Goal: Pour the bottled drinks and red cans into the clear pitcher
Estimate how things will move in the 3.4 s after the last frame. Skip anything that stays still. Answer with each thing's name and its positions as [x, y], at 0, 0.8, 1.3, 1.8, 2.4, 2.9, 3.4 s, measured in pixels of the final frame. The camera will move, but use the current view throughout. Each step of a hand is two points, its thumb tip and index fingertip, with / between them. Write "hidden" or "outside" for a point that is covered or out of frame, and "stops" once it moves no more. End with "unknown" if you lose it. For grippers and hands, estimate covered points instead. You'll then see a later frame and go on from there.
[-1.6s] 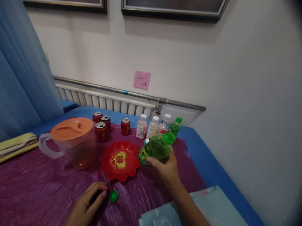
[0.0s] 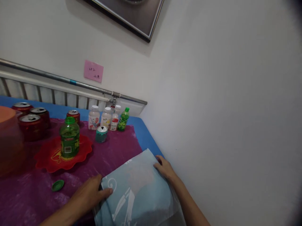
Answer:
folded light blue patterned cloth: [139, 193] [139, 188] [138, 190] [136, 189] [143, 185] [135, 181] [137, 174]
left hand: [110, 186]/[106, 185] [114, 157]/[111, 152] [118, 190]/[119, 173] [107, 166]/[101, 161] [120, 194]/[120, 181] [108, 178]/[106, 166] [110, 195]/[118, 185]
right hand: [155, 164]/[153, 157] [161, 159]/[159, 155] [139, 160]/[142, 153] [145, 159]/[146, 154] [165, 167]/[166, 172] [161, 165]/[160, 161] [121, 157]/[123, 150]

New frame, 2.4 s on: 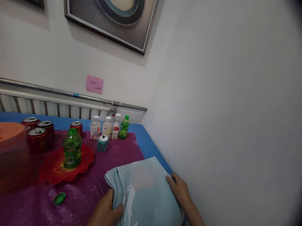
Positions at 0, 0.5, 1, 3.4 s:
folded light blue patterned cloth: [145, 195] [137, 190] [138, 182] [138, 182]
left hand: [121, 204]/[122, 191] [109, 187]/[107, 175] [112, 207]/[120, 195] unknown
right hand: [168, 174]/[169, 180] [164, 172]/[162, 168] [122, 166]/[124, 158] [125, 164]/[126, 158]

